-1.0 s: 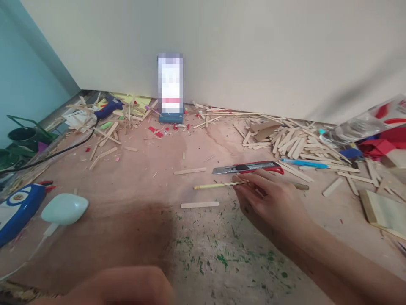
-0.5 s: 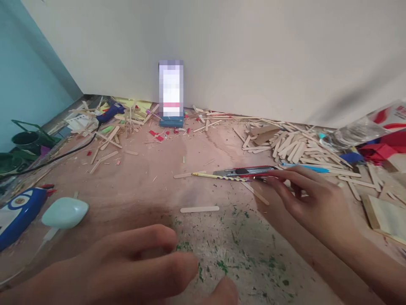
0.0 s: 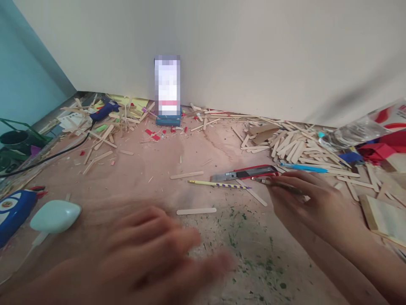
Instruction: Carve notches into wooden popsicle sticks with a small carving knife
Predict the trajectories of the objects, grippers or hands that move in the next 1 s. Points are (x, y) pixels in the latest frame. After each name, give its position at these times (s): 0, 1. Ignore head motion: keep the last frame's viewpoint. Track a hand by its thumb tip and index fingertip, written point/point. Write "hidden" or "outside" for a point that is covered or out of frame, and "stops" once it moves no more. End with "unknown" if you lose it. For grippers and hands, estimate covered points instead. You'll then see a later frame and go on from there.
small carving knife with olive-brown handle: (282, 186) (263, 227)
right hand: (278, 185)/(272, 180) (253, 227)/(235, 211)

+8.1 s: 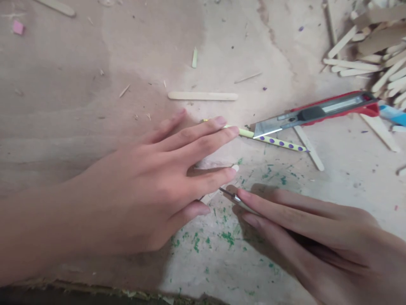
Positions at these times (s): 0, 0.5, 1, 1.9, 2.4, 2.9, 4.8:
small carving knife with olive-brown handle: (273, 222) (274, 227) (274, 231) (281, 222) (280, 224) (266, 221) (274, 234)
marked wooden popsicle stick: (214, 190) (216, 191) (215, 191) (207, 197) (215, 190) (212, 190) hidden
left hand: (204, 198)/(231, 174) (203, 196)/(235, 173) (201, 195)/(236, 173) (197, 176)/(224, 175) (194, 165)/(195, 182) (182, 162)/(195, 183) unknown
right hand: (250, 214)/(232, 196) (262, 221)/(229, 201) (264, 228)/(232, 189) (259, 218)/(241, 193) (252, 217)/(234, 198) (243, 215)/(227, 196) (274, 239)/(241, 201)

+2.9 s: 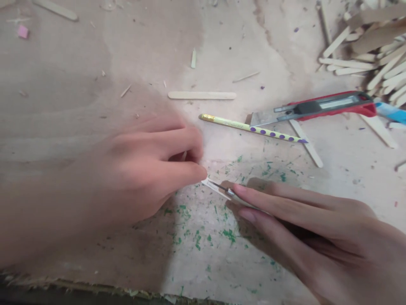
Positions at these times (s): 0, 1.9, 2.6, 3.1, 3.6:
small carving knife with olive-brown handle: (266, 216) (275, 230) (296, 218) (276, 218) (269, 217)
marked wooden popsicle stick: (213, 186) hidden (218, 177) (216, 185) (212, 186)
right hand: (244, 212)/(228, 192) (276, 235)/(241, 197) (283, 209)/(258, 189) (267, 210)/(239, 192) (256, 207)/(231, 193)

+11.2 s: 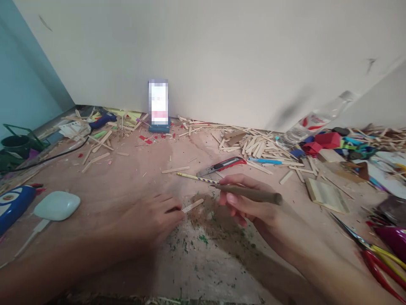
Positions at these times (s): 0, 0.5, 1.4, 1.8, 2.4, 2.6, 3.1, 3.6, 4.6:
small carving knife with olive-brown handle: (244, 193) outside (274, 286) (260, 282) (258, 278) (263, 283) (220, 201) (213, 214) (231, 177)
marked wooden popsicle stick: (191, 207) (188, 212) (187, 213) (184, 211) (183, 209) (181, 212) (183, 208) (187, 207) (196, 199)
left hand: (177, 217)/(182, 221) outside (173, 263)/(178, 239) (173, 261)/(180, 234) (173, 261)/(180, 237) (170, 261)/(179, 249) (181, 217)/(176, 222) (175, 213)/(183, 215) (186, 205)/(198, 204)
right hand: (223, 191)/(218, 185) outside/(315, 304) (249, 266)/(243, 249) (238, 265)/(232, 247) (238, 266)/(231, 249) (242, 266)/(236, 247) (202, 201)/(200, 195) (200, 215)/(196, 211) (211, 171)/(210, 175)

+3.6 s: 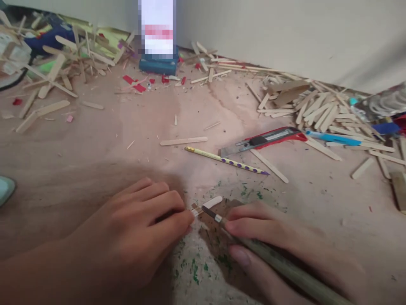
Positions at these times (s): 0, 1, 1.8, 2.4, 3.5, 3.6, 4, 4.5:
small carving knife with olive-brown handle: (266, 252) (313, 173) (309, 114) (292, 123) (292, 126) (289, 125) (290, 124) hidden
marked wooden popsicle stick: (202, 208) (216, 194) (229, 166) (223, 152) (226, 154) stops
red and black utility knife: (263, 140) (263, 140) (259, 109) (260, 114) stops
left hand: (180, 220)/(195, 224) (201, 210)/(222, 207) (241, 177)/(238, 154) (234, 161)/(230, 131) (237, 165)/(232, 132) stops
right hand: (231, 240)/(225, 234) (264, 154)/(258, 160) (280, 86)/(270, 110) (266, 100)/(265, 132) (253, 112)/(259, 143) (253, 111)/(258, 143) (254, 110)/(260, 146) unknown

